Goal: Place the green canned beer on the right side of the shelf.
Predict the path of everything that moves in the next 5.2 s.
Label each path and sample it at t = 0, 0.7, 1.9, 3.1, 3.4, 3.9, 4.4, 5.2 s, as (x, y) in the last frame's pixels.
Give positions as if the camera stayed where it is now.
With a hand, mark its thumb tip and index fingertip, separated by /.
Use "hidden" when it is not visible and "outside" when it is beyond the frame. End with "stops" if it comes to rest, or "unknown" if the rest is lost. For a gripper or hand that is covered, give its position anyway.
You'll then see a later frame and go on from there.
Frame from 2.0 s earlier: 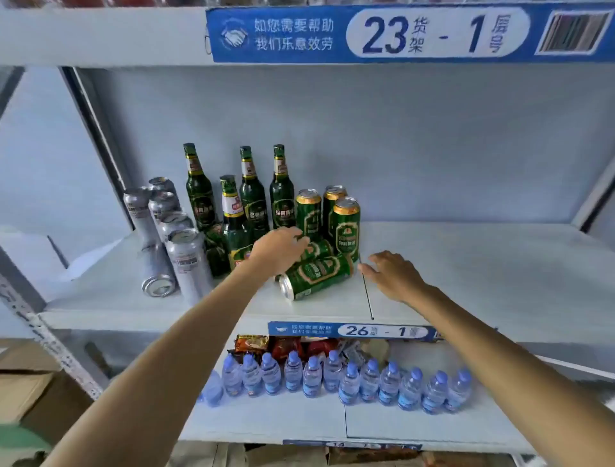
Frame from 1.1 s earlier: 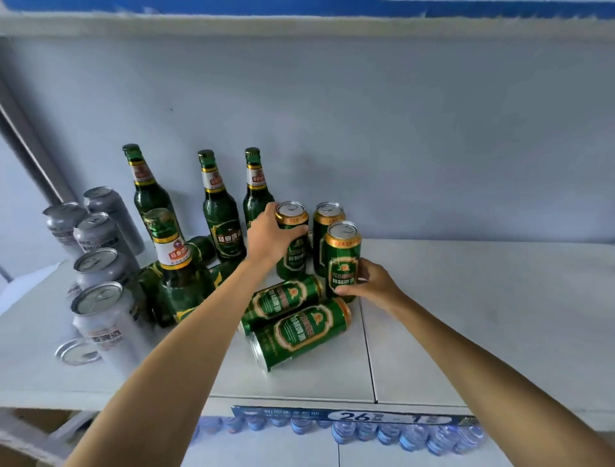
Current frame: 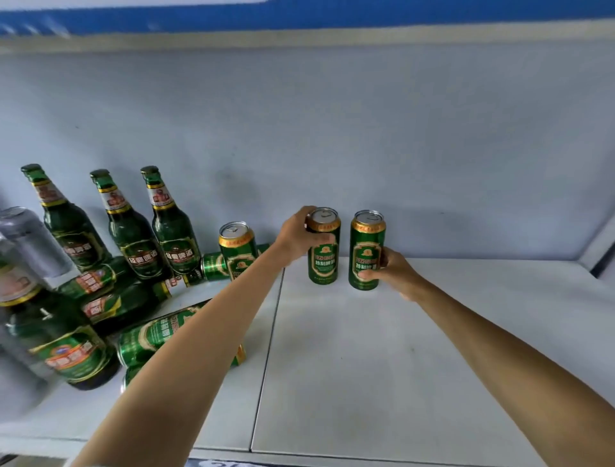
green beer can with gold rim: (366, 250) (367, 235) stops
green beer can with gold rim: (239, 252) (239, 252) (249, 268) (377, 284) stops
green beer can with gold rim: (221, 264) (221, 264) (221, 264) (282, 255) (317, 279) (328, 284) (324, 279) (324, 279)
left hand: (332, 240)/(319, 213) (324, 213)/(304, 186) (218, 240)/(217, 236) (291, 243)/(277, 227) (325, 273)/(308, 249) (341, 283)/(320, 255) (266, 248)/(259, 232) (124, 292)/(135, 279)
right hand: (358, 281)/(359, 258) (376, 242)/(398, 205) (241, 299)/(257, 271) (360, 321)/(380, 291) (363, 319)/(383, 291) (361, 323)/(383, 292) (416, 246)/(433, 209) (186, 360)/(217, 313)

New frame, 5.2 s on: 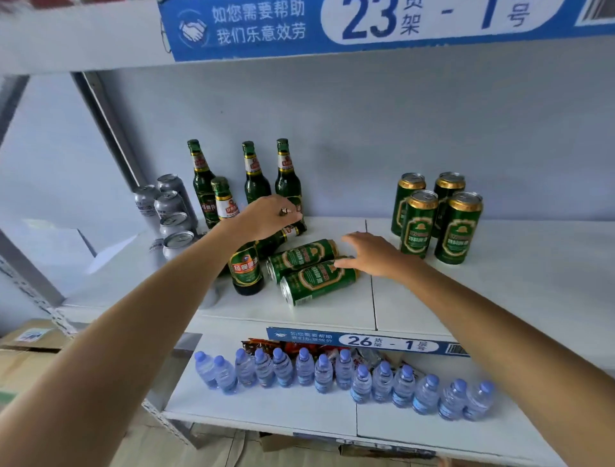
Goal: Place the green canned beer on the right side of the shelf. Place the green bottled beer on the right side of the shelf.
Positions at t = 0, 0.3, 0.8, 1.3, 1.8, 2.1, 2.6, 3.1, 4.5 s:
green beer can with gold rim: (319, 280) (318, 278) (323, 280) (348, 257) (347, 262) (348, 263) (411, 260) (482, 258) (483, 263)
green beer can with gold rim: (302, 258) (302, 258) (302, 258) (302, 259) (302, 255) (303, 235) (344, 239) (428, 253) (421, 250)
left hand: (300, 213)/(295, 210) (294, 218)/(290, 218) (303, 220)/(298, 221) (318, 239)/(303, 237) (326, 245)/(305, 248) (318, 219)/(306, 214) (357, 227)/(332, 206) (448, 247)/(413, 221) (170, 187)/(175, 191)
right hand: (335, 263)/(344, 239) (342, 289)/(339, 256) (349, 289)/(345, 262) (348, 246)/(340, 215) (343, 272)/(348, 239) (324, 289)/(350, 263) (395, 285)/(411, 261) (466, 288)/(475, 259) (257, 258)/(269, 227)

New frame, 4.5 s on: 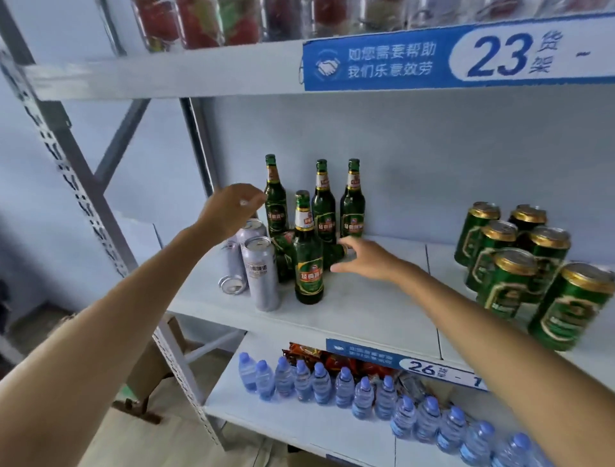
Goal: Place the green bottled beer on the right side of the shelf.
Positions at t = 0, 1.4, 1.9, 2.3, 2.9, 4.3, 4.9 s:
green glass beer bottle: (307, 255) (397, 257) (399, 257) (406, 267) (512, 347) outside outside
green glass beer bottle: (332, 253) (322, 261) (325, 265) (338, 245) (392, 296) outside (576, 232)
left hand: (263, 196)/(265, 199) (345, 250)/(329, 249) (353, 256)/(340, 248) (353, 218)/(346, 213) (415, 270)/(404, 256) outside (610, 211)/(587, 206)
right hand: (328, 269)/(339, 241) (381, 282)/(396, 259) (381, 283)/(397, 261) (387, 295)/(405, 272) (479, 390)/(505, 357) outside outside

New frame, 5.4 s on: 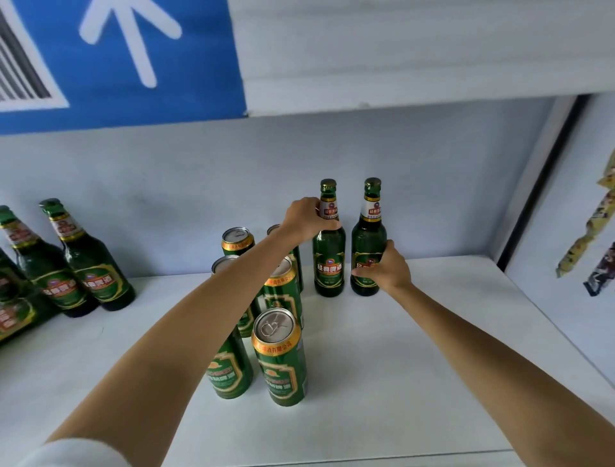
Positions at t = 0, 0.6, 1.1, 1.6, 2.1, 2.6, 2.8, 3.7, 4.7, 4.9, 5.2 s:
green glass beer bottle: (46, 268) (46, 268) (46, 268) (46, 268) (46, 268) (54, 264) (54, 263) (5, 373) (299, 436) (344, 372) (342, 303)
green glass beer bottle: (92, 262) (92, 262) (92, 262) (92, 262) (92, 262) (90, 257) (92, 261) (94, 371) (442, 427) (444, 359) (412, 298)
left hand: (339, 224)/(326, 215) (300, 216)/(283, 207) (130, 312)/(119, 301) outside outside (25, 221)/(17, 213) (19, 220)/(16, 211) outside (305, 384)/(294, 345) (350, 315)/(334, 290) (356, 249)/(342, 228)
right hand: (349, 272)/(374, 248) (380, 258)/(400, 245) (228, 312)/(263, 292) (61, 323)/(112, 299) (82, 302)/(121, 281) (70, 281)/(106, 255) (69, 287)/(106, 260) (45, 434)/(104, 367) outside/(437, 419) (431, 418)/(443, 357) (400, 337)/(415, 298)

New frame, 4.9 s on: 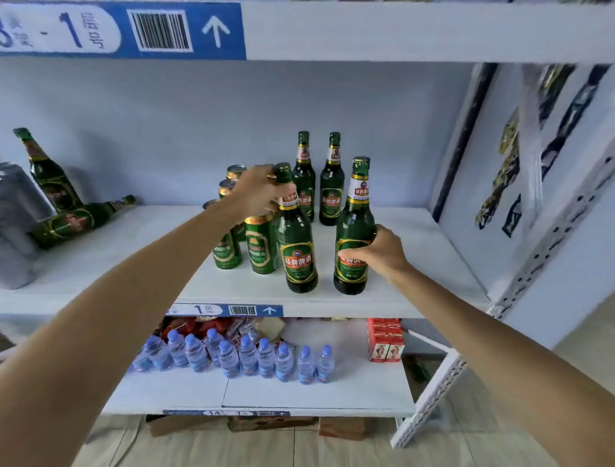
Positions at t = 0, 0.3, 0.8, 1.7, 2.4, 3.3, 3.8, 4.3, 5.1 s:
green glass beer bottle: (295, 237) (303, 210) (302, 202) (304, 193) stops
green glass beer bottle: (355, 234) (350, 209) (336, 201) (331, 196) stops
green glass beer bottle: (75, 222) (75, 222) (75, 222) (75, 222) (75, 222) (75, 222) (92, 216) (65, 175) (111, 188)
left hand: (295, 188)/(290, 180) (310, 167)/(304, 158) (307, 167)/(305, 157) (195, 158)/(186, 149) outside (14, 144)/(10, 154) (46, 151)/(48, 157) (45, 152)/(48, 156) (43, 153)/(43, 151)
right hand: (338, 256)/(355, 234) (335, 229)/(352, 212) (323, 219)/(341, 204) (275, 147)/(293, 133) (67, 214)/(98, 201) (97, 196)/(116, 207) (102, 189)/(125, 196) (69, 155)/(90, 146) (98, 215)/(125, 199)

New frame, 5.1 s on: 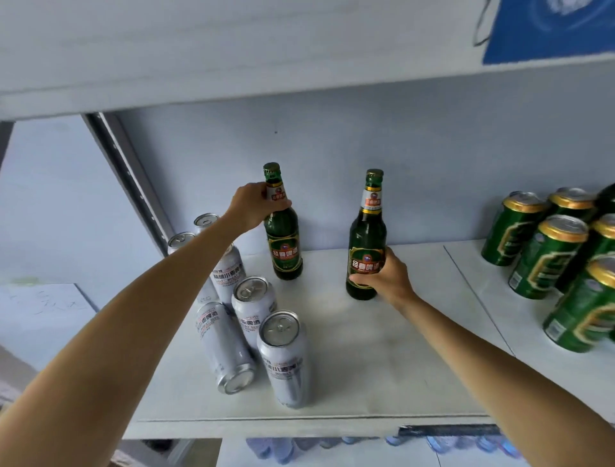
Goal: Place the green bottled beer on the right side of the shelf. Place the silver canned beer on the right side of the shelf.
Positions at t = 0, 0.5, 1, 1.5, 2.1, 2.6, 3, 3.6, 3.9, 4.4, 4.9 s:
green glass beer bottle: (282, 229) (389, 268) (593, 377) outside outside outside outside outside outside hidden hidden
green glass beer bottle: (367, 242) (487, 281) outside outside outside outside outside outside hidden hidden hidden
left hand: (291, 203)/(280, 200) (413, 230)/(395, 221) outside outside outside outside outside outside/(543, 433) (386, 466)/(354, 432) (215, 352)/(195, 331) (267, 313)/(258, 281)
right hand: (350, 280)/(367, 251) (480, 343)/(482, 293) outside outside outside outside outside outside (486, 441)/(469, 375) (300, 422)/(308, 355) (284, 403)/(303, 363)

